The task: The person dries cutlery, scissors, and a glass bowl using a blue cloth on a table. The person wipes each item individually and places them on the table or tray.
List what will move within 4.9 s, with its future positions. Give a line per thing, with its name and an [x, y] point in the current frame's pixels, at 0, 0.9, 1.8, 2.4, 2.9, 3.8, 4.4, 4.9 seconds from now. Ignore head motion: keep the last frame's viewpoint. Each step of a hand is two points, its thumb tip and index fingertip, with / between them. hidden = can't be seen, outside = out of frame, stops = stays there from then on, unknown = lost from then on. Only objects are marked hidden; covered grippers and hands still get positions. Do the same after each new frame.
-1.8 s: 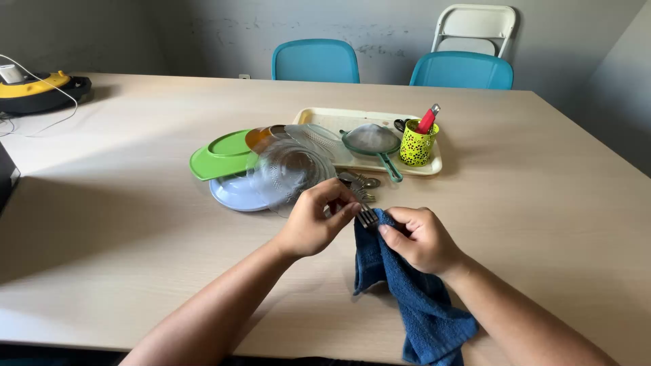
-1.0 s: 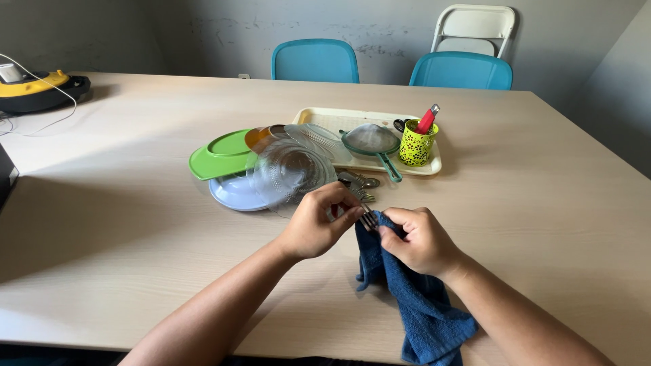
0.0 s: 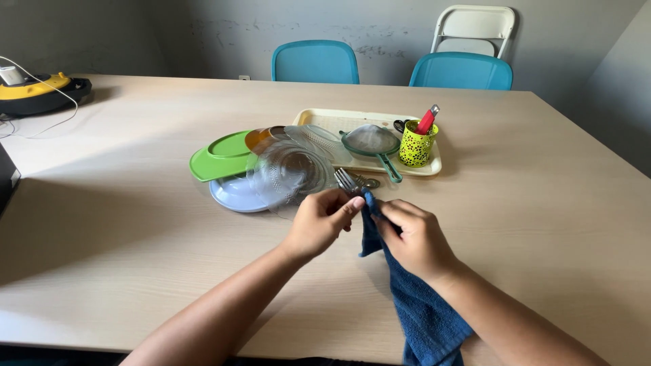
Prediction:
metal fork: [357, 192] [348, 194] [326, 179] [367, 226] [366, 221] [370, 208] [366, 213] [370, 224]
blue cloth: [419, 289] [415, 294] [418, 288] [419, 283] [418, 286] [419, 293] [414, 277] [407, 281]
left hand: [361, 200]/[356, 213] [349, 187]/[349, 197] [328, 174]/[333, 186] [366, 230]/[361, 244] [366, 232]/[360, 249] [368, 234]/[362, 252] [365, 224]/[367, 233] [369, 234]/[370, 243]
right hand: [378, 218]/[371, 208] [366, 223]/[374, 244] [375, 211]/[388, 219] [391, 198]/[386, 191] [381, 210]/[375, 210] [375, 219]/[365, 221] [411, 189]/[407, 187] [390, 198]/[389, 184]

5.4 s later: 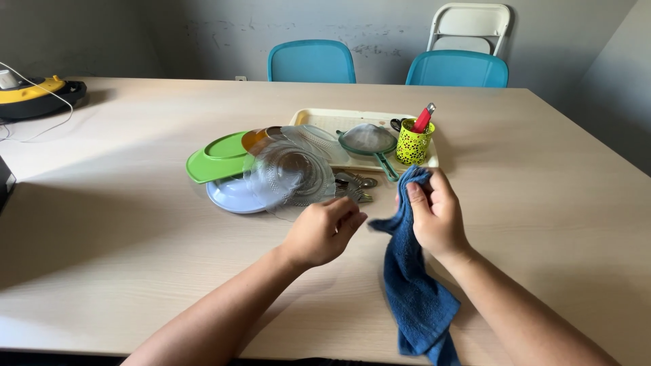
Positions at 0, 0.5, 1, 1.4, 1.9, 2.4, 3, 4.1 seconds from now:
metal fork: [368, 216] [368, 209] [354, 201] [349, 198] [356, 216] [357, 220] [357, 226] [350, 213]
blue cloth: [413, 272] [420, 292] stops
left hand: [362, 217]/[357, 216] [366, 219]/[365, 212] [338, 191]/[339, 196] [310, 171]/[306, 173] [345, 211]/[347, 209] [345, 214]/[349, 214] [347, 220]/[351, 219] [320, 192]/[326, 195]
right hand: [404, 187]/[403, 179] [376, 217]/[369, 215] [373, 215]/[369, 219] [371, 216]/[373, 223] [366, 222]/[369, 231] [368, 224]/[371, 233] [366, 226]/[366, 231] [365, 228]/[364, 238]

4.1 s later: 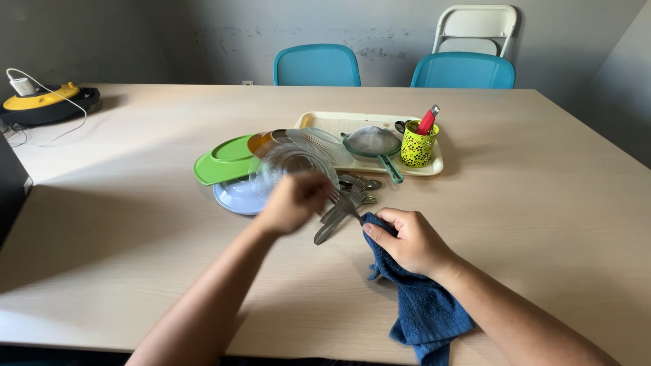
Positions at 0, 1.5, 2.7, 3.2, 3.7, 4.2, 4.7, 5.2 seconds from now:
metal fork: [355, 212] [343, 202] [375, 226] [369, 217] [376, 203] [385, 197] [370, 212] [370, 214]
blue cloth: [421, 294] [422, 290] [426, 272] [420, 276] [415, 285] [420, 286] [424, 295] [429, 296]
left hand: [325, 192]/[331, 195] [341, 195]/[347, 209] [372, 236]/[370, 250] [370, 226]/[369, 238] [368, 229]/[366, 237] [361, 210]/[363, 215] [359, 208]/[361, 206] [361, 213]/[361, 213]
right hand: [370, 227]/[370, 238] [378, 211]/[382, 206] [420, 174]/[426, 169] [405, 187]/[404, 184] [390, 196]/[386, 189] [382, 205]/[376, 199] [365, 224]/[364, 223] [366, 226]/[367, 234]

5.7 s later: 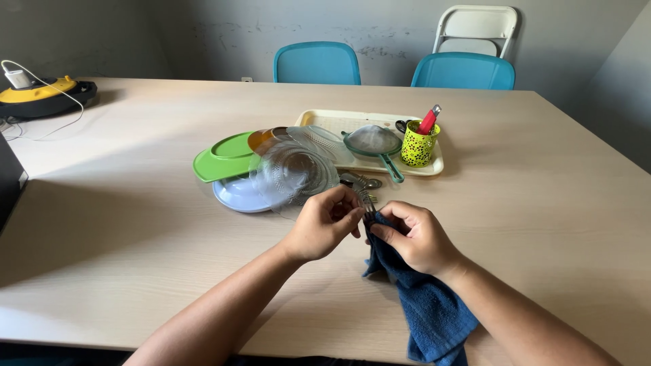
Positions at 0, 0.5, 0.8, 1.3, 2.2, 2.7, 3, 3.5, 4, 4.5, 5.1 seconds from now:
metal fork: [370, 216] [371, 216] [370, 217] [363, 210] [337, 193] [363, 217] [340, 208] [330, 226] [342, 226] stops
blue cloth: [427, 296] [434, 300] [435, 301] [431, 299] [404, 268] stops
yellow-green perforated cup with red cutter: [419, 145] [419, 145] [419, 145] [419, 145] [419, 145] [419, 145] [419, 145] [410, 143] [415, 149] [397, 137] [366, 142]
left hand: [360, 212]/[362, 212] [360, 215]/[361, 215] [359, 210]/[358, 210] [350, 193]/[348, 198] [314, 162]/[314, 167] [363, 216]/[361, 208] [348, 216]/[347, 211] [333, 219]/[327, 217] [333, 216]/[326, 216] [353, 182]/[350, 145] [374, 161]/[355, 109]
right hand: [361, 229]/[366, 235] [371, 226]/[382, 235] [374, 224]/[386, 234] [368, 222]/[368, 218] [369, 217]/[367, 206] [363, 227]/[363, 233] [358, 222]/[358, 225] [412, 146]/[418, 125] [422, 152]/[422, 145] [410, 135]/[405, 129] [415, 124]/[417, 121]

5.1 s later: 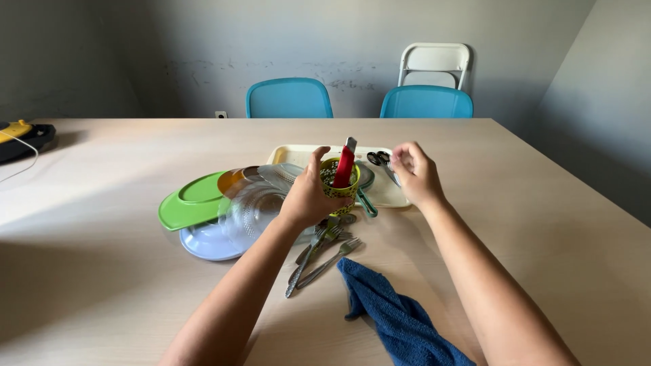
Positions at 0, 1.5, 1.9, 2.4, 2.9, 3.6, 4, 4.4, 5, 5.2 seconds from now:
black-handled scissors: [387, 169] [387, 169] [366, 167] [373, 168] [356, 152] [314, 155] [322, 149] [310, 194] [339, 304] [351, 304]
left hand: [350, 202]/[328, 147] [348, 184]/[330, 155] [338, 179]/[330, 149] [327, 174]/[323, 147] [340, 181]/[352, 136] [295, 184]/[292, 143] [299, 183]/[297, 146] [303, 215]/[281, 172] [345, 274]/[329, 278] [341, 281]/[319, 283]
right hand: [392, 158]/[394, 155] [380, 176]/[388, 174] [378, 182]/[383, 180] [388, 180]/[393, 179] [415, 155]/[405, 159] [550, 217]/[533, 110] [608, 127]/[557, 79] [594, 242]/[521, 143] [335, 292]/[338, 269] [336, 294]/[341, 284]

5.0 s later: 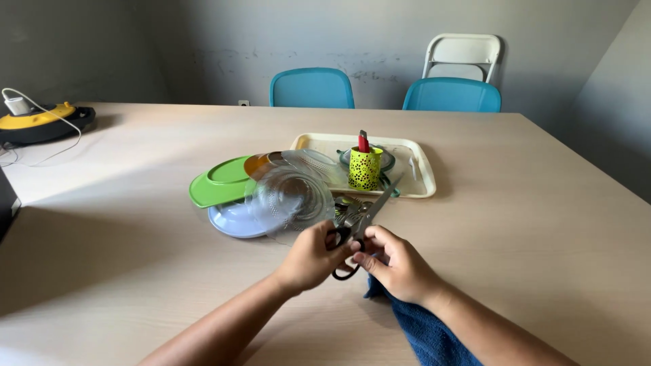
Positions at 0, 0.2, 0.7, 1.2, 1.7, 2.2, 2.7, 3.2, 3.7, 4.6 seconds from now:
blue cloth: [418, 321] [418, 321] [418, 321] [418, 321] [424, 316] [414, 293] [399, 274] [396, 292] [405, 262] [382, 176]
black-handled scissors: [362, 225] [370, 224] [365, 224] [352, 225] [339, 224] [343, 228] [359, 242] [363, 252] [369, 252] [370, 146]
left hand: [362, 240]/[347, 244] [358, 247]/[338, 249] [352, 251]/[336, 249] [352, 244]/[347, 237] [342, 234]/[331, 232] [345, 242]/[333, 241] [360, 254]/[347, 256] [367, 265]/[351, 263] [372, 266]/[354, 266] [375, 165]/[353, 167]
right hand: [352, 254]/[356, 237] [353, 256]/[358, 248] [361, 256]/[369, 253] [361, 258]/[355, 244] [369, 264]/[376, 246] [397, 227]/[396, 228] [408, 209]/[400, 206] [374, 240]/[370, 240] [409, 202]/[406, 202] [394, 110]/[391, 128]

